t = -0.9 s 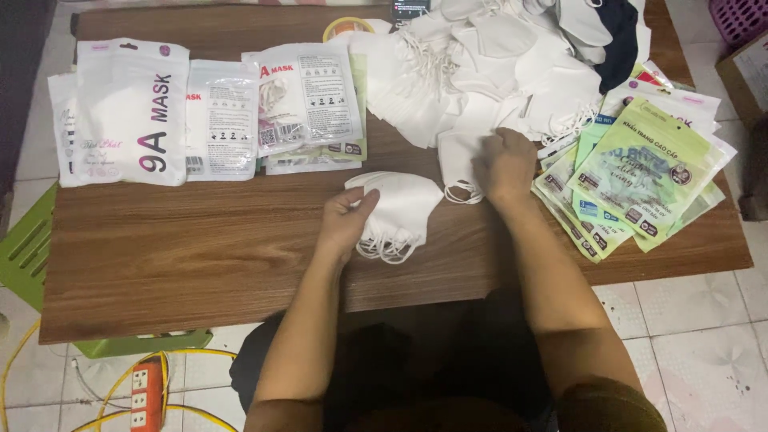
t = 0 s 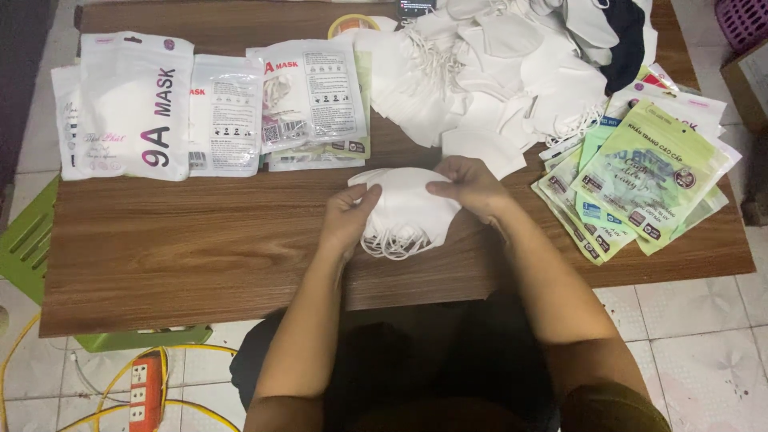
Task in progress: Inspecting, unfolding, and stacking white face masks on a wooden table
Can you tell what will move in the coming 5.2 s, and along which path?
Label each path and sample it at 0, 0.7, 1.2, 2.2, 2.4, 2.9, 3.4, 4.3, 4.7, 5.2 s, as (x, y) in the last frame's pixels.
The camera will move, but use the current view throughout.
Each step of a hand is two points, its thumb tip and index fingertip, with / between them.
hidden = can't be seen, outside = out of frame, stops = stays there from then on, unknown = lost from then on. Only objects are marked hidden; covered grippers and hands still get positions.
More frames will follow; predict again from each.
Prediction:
stack of white face masks: (394, 214) (401, 213) (406, 213) (385, 208) (394, 208) (400, 206) (396, 200) (381, 205) (392, 198) (391, 207)
white face mask: (480, 150) (480, 150) (466, 160) (428, 185) (416, 191) (407, 198) (398, 192) hidden hidden hidden
white face mask: hidden hidden hidden (481, 142) (481, 142) (481, 142) (467, 156) (467, 164) (485, 159) (401, 204)
left hand: (381, 187)/(384, 187) (387, 191)/(388, 189) (390, 193)/(391, 189) (373, 183)/(378, 179) (379, 184)/(384, 179) (383, 187)/(384, 177) (368, 181)/(368, 172) (357, 200)/(362, 185) (375, 188)/(376, 170) (384, 187)/(387, 183)
right hand: (423, 186)/(429, 177) (428, 177)/(431, 166) (483, 167)/(494, 138) (435, 164)/(440, 160) (426, 171)/(431, 167) (433, 166)/(433, 162) (487, 160)/(495, 131) (489, 153)/(495, 142) (513, 136)/(518, 125) (412, 193)/(417, 176)

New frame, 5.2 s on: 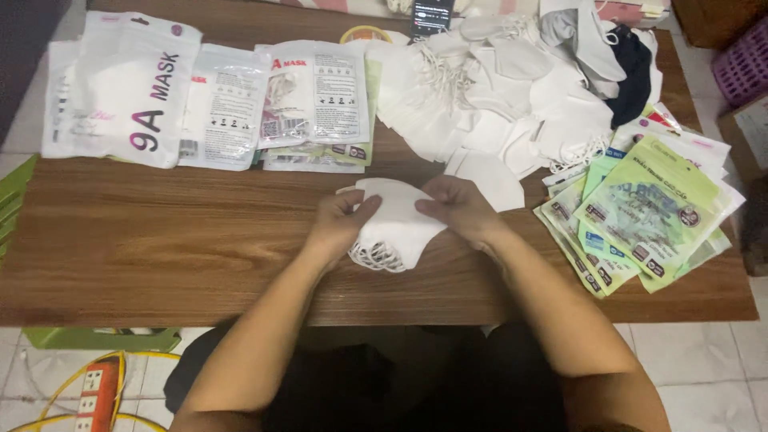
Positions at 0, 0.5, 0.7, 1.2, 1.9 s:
white face mask: (398, 217) (380, 207) (386, 209) (379, 209) hidden
white face mask: (487, 176) (469, 185) (470, 185) (440, 219) (409, 234)
left hand: (380, 200)/(384, 197) (351, 190)/(354, 189) (357, 190)/(361, 190) (373, 201)/(377, 200) (385, 209)/(389, 206)
right hand: (410, 209)/(415, 193) (483, 193)/(502, 165) (492, 181)/(501, 169) (444, 194)/(447, 184) (421, 209)/(423, 203)

